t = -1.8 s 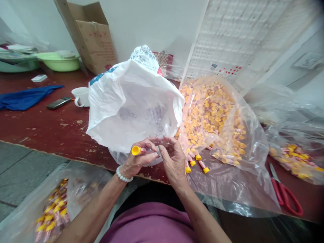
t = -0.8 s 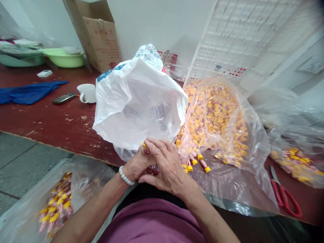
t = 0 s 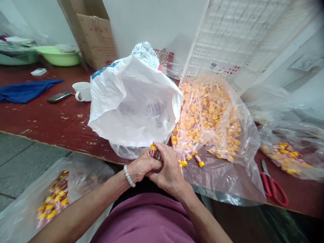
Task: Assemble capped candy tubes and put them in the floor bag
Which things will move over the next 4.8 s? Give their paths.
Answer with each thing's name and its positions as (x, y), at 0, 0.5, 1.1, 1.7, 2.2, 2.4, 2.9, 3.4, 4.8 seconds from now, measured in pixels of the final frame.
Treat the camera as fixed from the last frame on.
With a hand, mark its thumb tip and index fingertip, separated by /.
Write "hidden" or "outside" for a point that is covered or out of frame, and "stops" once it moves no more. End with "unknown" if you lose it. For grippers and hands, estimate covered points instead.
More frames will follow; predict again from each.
first bunch of clear tubes with yellow caps: (154, 153) (163, 160) (171, 175) (176, 179) (177, 187) (177, 189) (177, 193) (175, 191) (169, 181)
left hand: (162, 168)/(163, 161) (172, 176)/(172, 171) (180, 195)/(180, 187) (184, 200)/(184, 192) (176, 189)/(176, 187) (174, 186)/(173, 185) (175, 198)/(174, 196) (174, 202)/(176, 200) (178, 193)/(173, 187)
right hand: (151, 169)/(154, 145) (158, 178)/(172, 143) (169, 192)/(172, 167) (172, 198)/(176, 172) (182, 194)/(181, 190) (182, 196)/(181, 194) (183, 200)/(180, 200) (178, 196)/(176, 185) (184, 193)/(192, 166)

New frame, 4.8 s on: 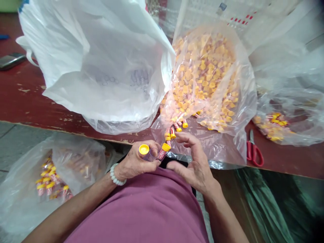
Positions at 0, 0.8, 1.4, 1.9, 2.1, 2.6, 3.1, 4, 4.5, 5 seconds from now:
first bunch of clear tubes with yellow caps: (152, 153) (145, 147) (150, 150) (155, 153) (155, 153) (153, 153) (148, 154) (153, 161) (146, 152) (140, 155)
pink candy stick with yellow cap: hidden (172, 136) (176, 140) (160, 150) (158, 151) (155, 155) (148, 153) (152, 159) (144, 149) hidden
pink candy stick with yellow cap: hidden hidden (170, 133) (170, 133) (170, 133) (170, 133) (177, 131) (159, 154) (148, 147) hidden
left hand: (161, 164)/(155, 159) (158, 156)/(149, 152) (162, 159)/(155, 155) (159, 165)/(158, 160) (159, 168)/(158, 161) (159, 167)/(155, 160) (160, 164)/(150, 159) (162, 178)/(153, 168) (157, 160)/(152, 158) (151, 160)/(145, 162)
right hand: (167, 164)/(176, 138) (165, 150)/(171, 133) (181, 143)/(176, 135) (153, 174)/(161, 146) (149, 176)/(158, 149) (151, 167)/(157, 153) (178, 134)/(175, 129) (166, 173)/(158, 153) (161, 162)/(160, 152) (140, 171)/(137, 164)

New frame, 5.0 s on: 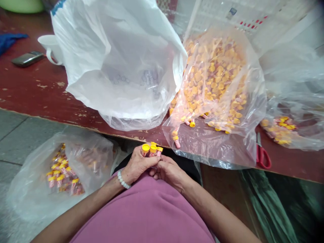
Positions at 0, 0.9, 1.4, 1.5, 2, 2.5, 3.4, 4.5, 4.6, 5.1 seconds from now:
first bunch of clear tubes with yellow caps: (152, 151) (150, 148) (150, 151) (151, 151) (147, 151) (148, 157) (145, 151) (162, 153) (164, 152) (164, 147)
left hand: (163, 156)/(157, 159) (156, 152)/(153, 158) (157, 156)/(153, 158) (157, 156)/(153, 157) (154, 156)/(153, 155) (152, 170)/(148, 170) (144, 149)/(150, 152) (149, 158)/(152, 155) (149, 158)/(152, 154) (151, 155)/(153, 152)
right hand: (153, 167)/(149, 160) (152, 150)/(152, 155) (152, 152)/(154, 158) (152, 151)/(154, 158) (153, 156)/(154, 159) (154, 158)/(152, 153) (136, 161)/(138, 151) (155, 155)/(155, 148) (155, 154)/(156, 148) (156, 150)/(155, 147)

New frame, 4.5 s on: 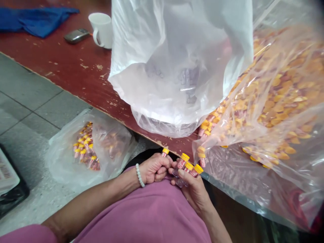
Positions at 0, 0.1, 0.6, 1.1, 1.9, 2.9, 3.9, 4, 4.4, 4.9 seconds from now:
first bunch of clear tubes with yellow caps: (184, 167) (186, 167) (188, 162) (186, 165) (191, 172) (87, 152) (80, 153) hidden hidden hidden
left hand: (169, 168)/(172, 165) (170, 168)/(173, 164) (172, 165)/(175, 162) (173, 169)/(174, 163) (174, 162)/(169, 173) (92, 146)/(92, 142) (82, 140)/(79, 138) (82, 136)/(78, 133) (182, 93)/(188, 88) (191, 98)/(193, 87)
right hand: (179, 170)/(178, 160) (180, 169)/(179, 161) (181, 166)/(179, 160) (180, 169)/(179, 161) (182, 175)/(181, 167) (84, 181)/(82, 157) (130, 159)/(132, 150) (135, 159)/(136, 150) (167, 176)/(163, 162) (185, 175)/(178, 162)

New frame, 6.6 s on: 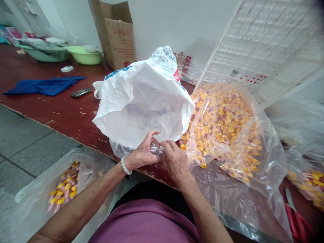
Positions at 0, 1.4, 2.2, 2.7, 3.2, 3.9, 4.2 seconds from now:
second bunch of clear tubes with yellow caps: (156, 148) (161, 187) (167, 187) (173, 195) (168, 181) (171, 190) (178, 192)
pink candy stick with yellow cap: (187, 184) (187, 184) (200, 185) (180, 194) (170, 180) (175, 185) (178, 187)
pink candy stick with yellow cap: hidden (191, 173) (191, 173) (191, 173) (189, 174) (192, 196) (189, 196)
left hand: (161, 157)/(160, 134) (170, 198)/(168, 190) (178, 199)/(178, 188) (185, 204)/(181, 197) (175, 190)/(171, 178) (183, 201)/(184, 192) (185, 204)/(184, 197)
right hand: (163, 150)/(159, 144) (172, 202)/(163, 183) (199, 182)/(200, 180) (174, 207)/(181, 191) (186, 176)/(185, 168) (192, 196)/(188, 190) (183, 202)/(188, 179)

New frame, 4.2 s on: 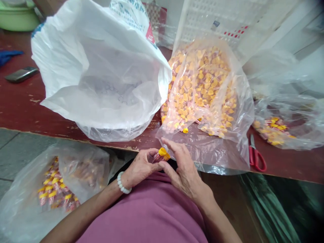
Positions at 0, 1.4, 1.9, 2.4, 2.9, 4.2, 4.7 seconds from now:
second bunch of clear tubes with yellow caps: (158, 157) (162, 158) (162, 159) (157, 160) (158, 158) (42, 184) hidden
pink candy stick with yellow cap: (185, 130) (190, 133) (169, 159) (166, 159) (164, 158) hidden hidden
left hand: (166, 165)/(166, 160) (170, 162)/(167, 157) (171, 169)/(169, 165) (164, 167)/(168, 164) (168, 166)/(168, 159) (37, 160)/(27, 158) (113, 96)/(122, 96)
right hand: (162, 163)/(165, 143) (191, 136)/(188, 131) (164, 168)/(166, 145) (153, 171)/(154, 160) (154, 170)/(160, 153) (164, 152)/(165, 143) unknown

